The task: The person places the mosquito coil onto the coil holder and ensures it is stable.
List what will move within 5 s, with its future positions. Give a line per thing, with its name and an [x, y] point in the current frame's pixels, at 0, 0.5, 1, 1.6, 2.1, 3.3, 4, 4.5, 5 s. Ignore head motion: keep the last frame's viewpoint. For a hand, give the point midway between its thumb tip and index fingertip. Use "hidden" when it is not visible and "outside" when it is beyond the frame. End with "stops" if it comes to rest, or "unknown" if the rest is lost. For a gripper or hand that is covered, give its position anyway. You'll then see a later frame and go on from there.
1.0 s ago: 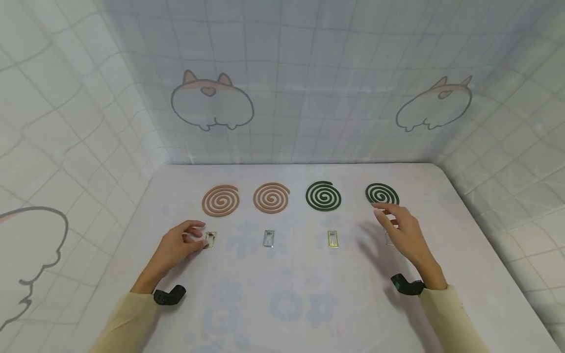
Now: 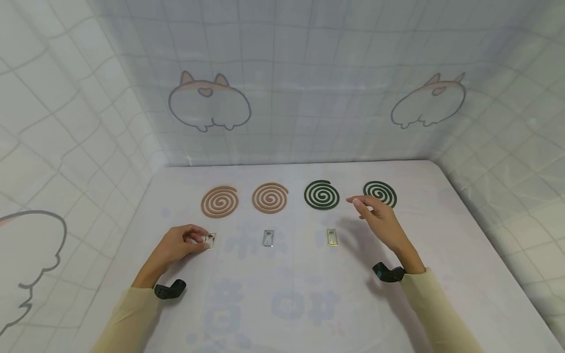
right hand: [345, 203] [325, 205] [304, 203] [280, 205] [264, 203] [232, 209] [222, 212] [222, 209] [222, 204]

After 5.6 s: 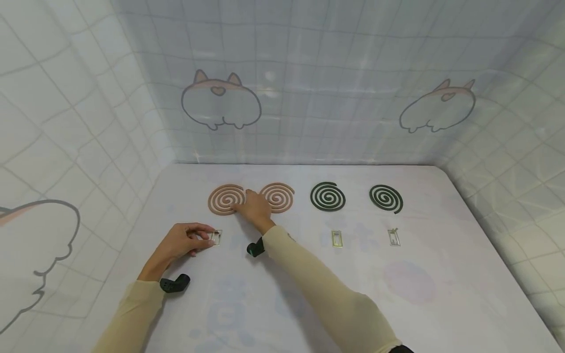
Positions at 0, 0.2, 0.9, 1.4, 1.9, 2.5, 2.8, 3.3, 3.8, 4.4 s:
brown spiral mosquito coil: [227, 199] [226, 199] [227, 199] [228, 200] [228, 200] [230, 202] [226, 203] [219, 205] [219, 208] [215, 214]
right hand: [229, 203] [228, 202] [230, 201] [230, 199] [224, 200] [223, 200] [221, 201] [215, 205] [214, 208] [212, 214]

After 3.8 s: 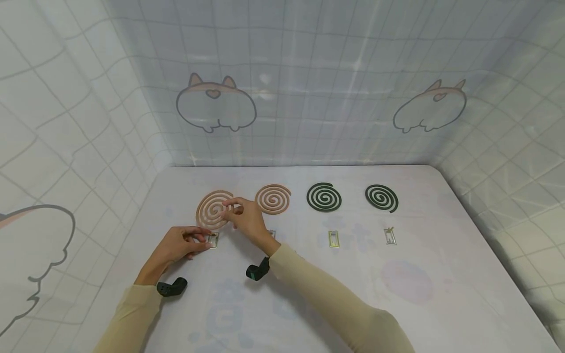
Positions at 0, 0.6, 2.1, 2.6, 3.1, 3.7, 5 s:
brown spiral mosquito coil: [215, 210] [212, 216] [211, 230] [211, 230] [211, 231] [211, 228] [210, 226]
right hand: [211, 210] [209, 216] [203, 232] [202, 233] [201, 234] [200, 230] [200, 226]

